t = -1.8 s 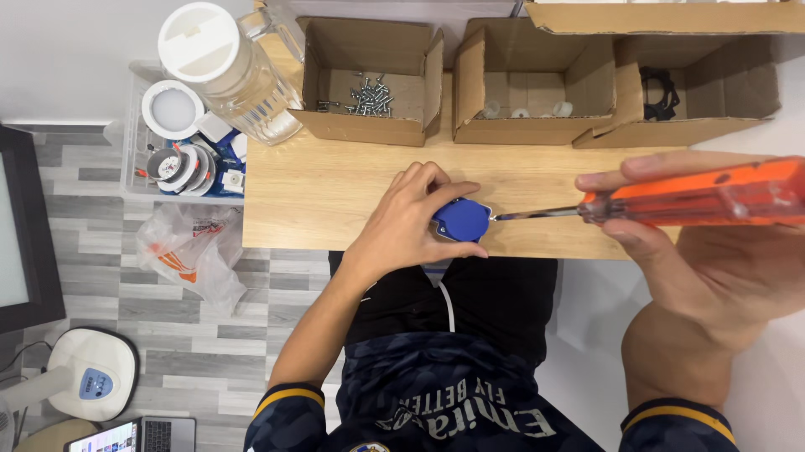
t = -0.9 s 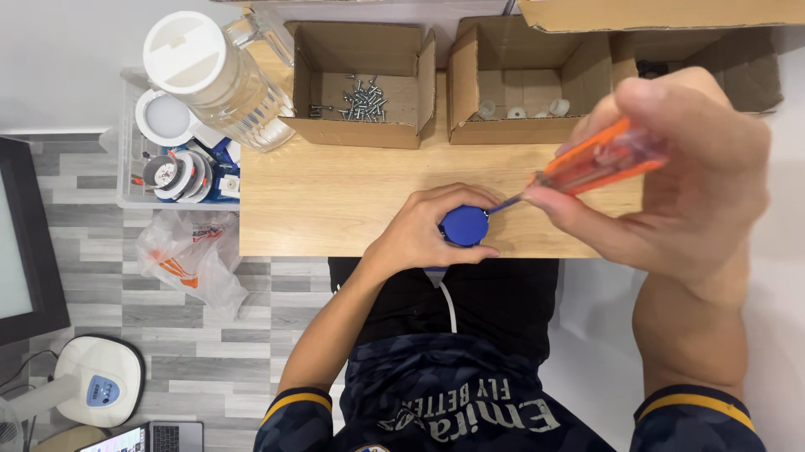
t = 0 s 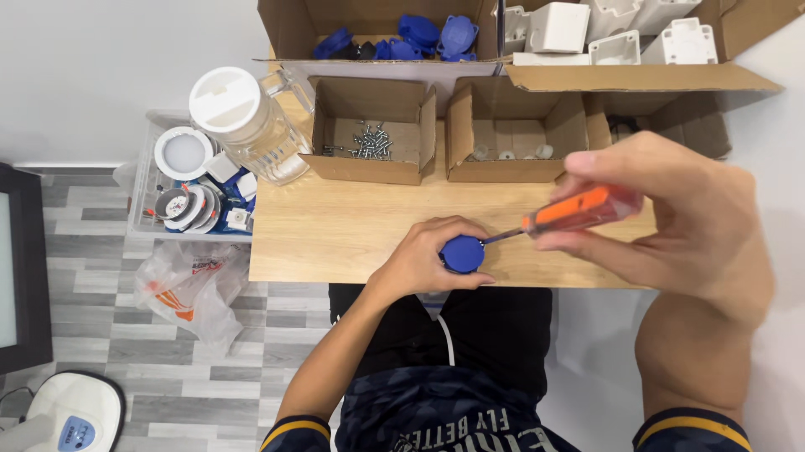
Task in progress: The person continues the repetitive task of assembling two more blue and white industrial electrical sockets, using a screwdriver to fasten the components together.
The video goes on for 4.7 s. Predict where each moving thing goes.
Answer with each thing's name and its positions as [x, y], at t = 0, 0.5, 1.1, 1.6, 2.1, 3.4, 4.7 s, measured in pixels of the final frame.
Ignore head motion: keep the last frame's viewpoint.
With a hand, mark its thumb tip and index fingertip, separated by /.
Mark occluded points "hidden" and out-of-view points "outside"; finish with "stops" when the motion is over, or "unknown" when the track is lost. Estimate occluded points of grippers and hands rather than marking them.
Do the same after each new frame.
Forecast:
orange-handled screwdriver: [543, 221] [538, 218] [539, 219] [540, 211] [536, 228] [534, 254] [529, 236]
right hand: [545, 242]/[582, 169] [492, 205]/[546, 179] [557, 240]/[566, 182] [504, 195]/[558, 165] [584, 229]/[539, 209] [581, 261]/[533, 252] [559, 260]/[541, 197]

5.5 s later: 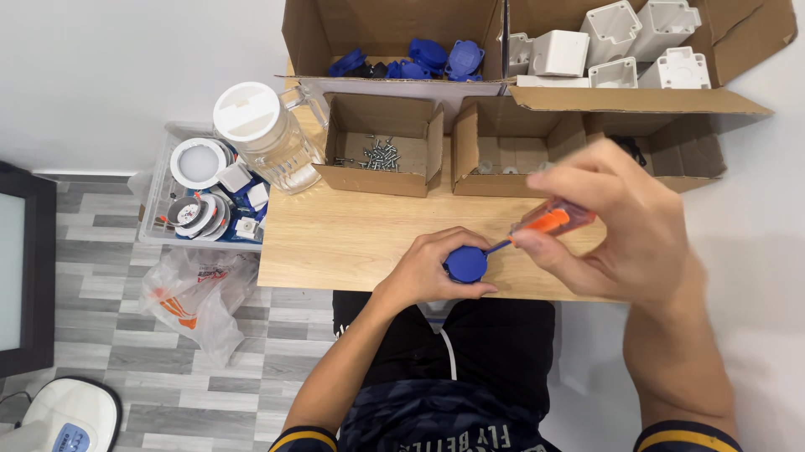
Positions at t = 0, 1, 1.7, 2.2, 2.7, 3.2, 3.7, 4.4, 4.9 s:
orange-handled screwdriver: [526, 230] [527, 224] [524, 234] [529, 223] [575, 236] [484, 154] [431, 146] [536, 169] [534, 261]
blue and white industrial socket: [467, 264] [467, 265] [466, 264] [472, 268] [472, 269] [469, 252] [467, 252] stops
small silver screw: hidden hidden hidden hidden hidden hidden hidden [407, 126] [400, 219]
left hand: [497, 300]/[491, 257] [496, 300]/[490, 255] [498, 299]/[492, 255] [510, 290]/[491, 252] [508, 289]/[489, 252] [502, 268]/[479, 235] [500, 269]/[478, 233] [483, 272]/[466, 225] [396, 238]/[398, 216]
right hand: [518, 237]/[539, 191] [496, 245]/[543, 177] [515, 269]/[543, 196] [509, 233]/[557, 209] [580, 255]/[576, 226] [503, 191]/[517, 152] [452, 162]/[443, 147] [558, 198]/[593, 171] [574, 292]/[592, 269]

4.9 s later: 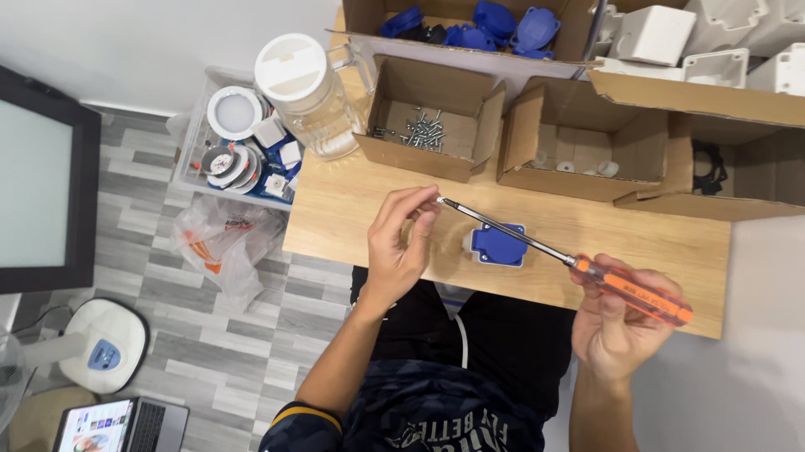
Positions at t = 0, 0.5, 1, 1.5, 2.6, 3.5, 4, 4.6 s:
orange-handled screwdriver: [576, 264] [562, 277] [556, 296] [557, 318] [689, 310] [624, 239] [635, 237] [628, 240]
blue and white industrial socket: [498, 244] [498, 244] [498, 244] [498, 244] [500, 252] [510, 260] stops
small silver screw: [439, 198] [437, 221] [431, 235] [438, 252] [531, 272] [526, 246] [531, 247] [540, 249]
left hand: [432, 219]/[438, 196] [435, 232]/[437, 223] [430, 242]/[430, 235] [437, 260]/[438, 251] [505, 281]/[505, 238] [546, 295]/[537, 257] [548, 280]/[538, 257] [546, 277]/[535, 257]
right hand: [616, 304]/[642, 282] [602, 315]/[624, 294] [594, 330]/[619, 316] [583, 356]/[612, 347] [753, 337]/[768, 303] [652, 263]/[740, 213] [610, 207]/[728, 174] [663, 264]/[711, 190]

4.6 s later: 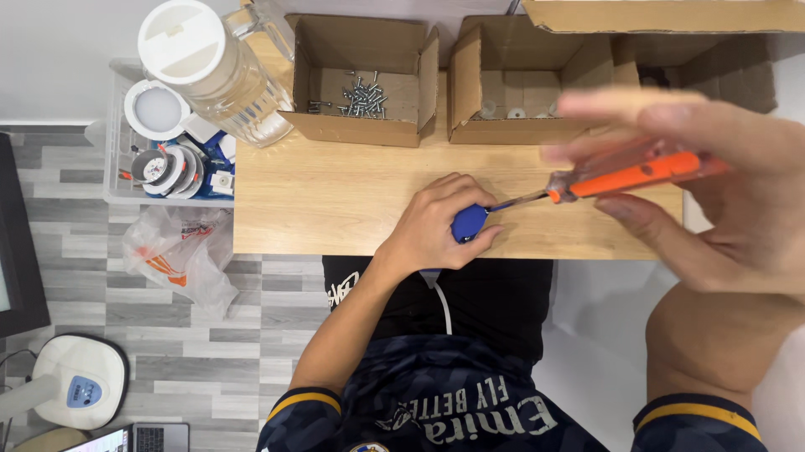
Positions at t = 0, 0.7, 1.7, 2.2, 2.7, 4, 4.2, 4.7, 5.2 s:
orange-handled screwdriver: [576, 185] [581, 184] [578, 181] [551, 181] [566, 184] [558, 185] [553, 187] [549, 187] [544, 185]
right hand: [616, 204]/[653, 115] [536, 166]/[642, 118] [533, 146]/[627, 123] [582, 203]/[574, 109] [521, 175]/[616, 92] [504, 168]/[595, 113] [495, 179]/[590, 129] [572, 196]/[569, 134] [496, 174]/[564, 138]

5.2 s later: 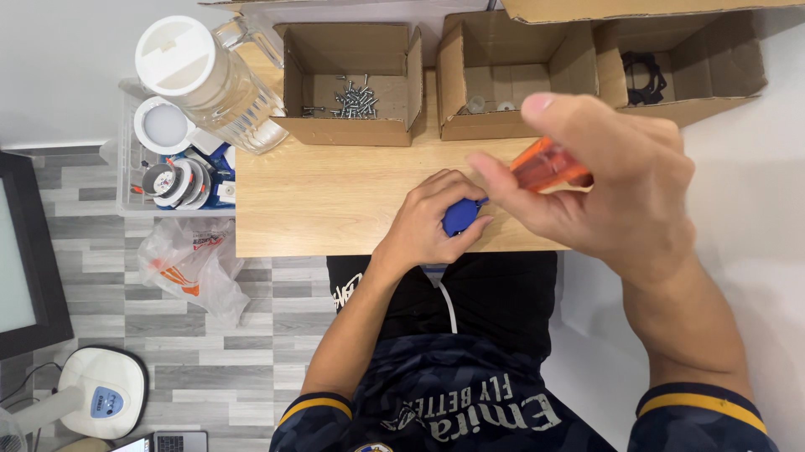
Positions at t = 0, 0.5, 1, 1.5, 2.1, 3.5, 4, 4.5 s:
orange-handled screwdriver: [523, 172] [522, 179] [530, 170] [518, 163] [520, 167] [519, 180] [510, 170] [503, 158]
small silver screw: [479, 203] [475, 204] [478, 205] [478, 204] [480, 206] [478, 209] [477, 221] [473, 239]
left hand: [493, 224]/[484, 208] [494, 224]/[486, 206] [493, 223]/[488, 207] [493, 220]/[483, 208] [492, 222]/[484, 208] [479, 254]/[485, 207] [484, 235]/[484, 202] [480, 235]/[475, 200]
right hand: [477, 164]/[538, 123] [548, 191]/[528, 132] [488, 156]/[561, 106] [541, 179]/[518, 112] [491, 161]/[540, 103] [552, 178]/[544, 135] [497, 201]/[549, 115] [502, 170]/[500, 128]

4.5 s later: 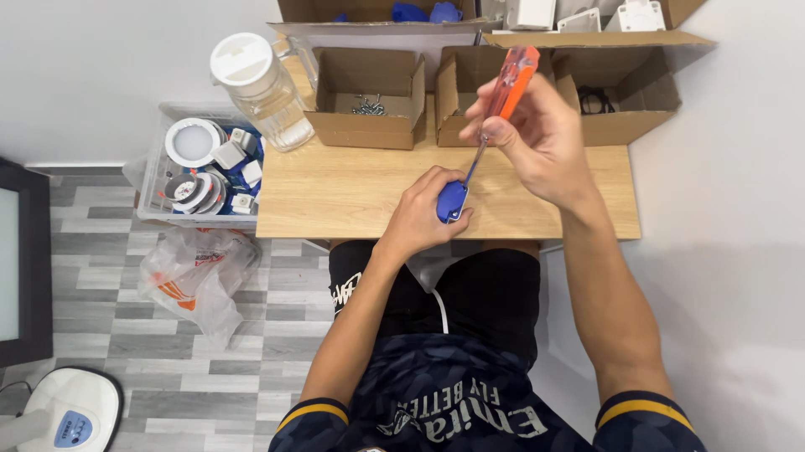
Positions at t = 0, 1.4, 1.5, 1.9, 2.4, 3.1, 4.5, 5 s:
orange-handled screwdriver: [488, 133] [522, 177] stops
blue and white industrial socket: [452, 202] [442, 189] [439, 186] [439, 192] [445, 190] [433, 183] [423, 183] [409, 182]
left hand: [471, 218]/[467, 186] [449, 228]/[434, 171] [442, 221]/[427, 167] [439, 234]/[414, 184] [458, 215]/[465, 162] [450, 208]/[442, 163] [436, 210]/[418, 163] [372, 176]/[434, 183]
right hand: [487, 129]/[485, 101] [486, 183]/[485, 163] [487, 181]/[487, 162] stops

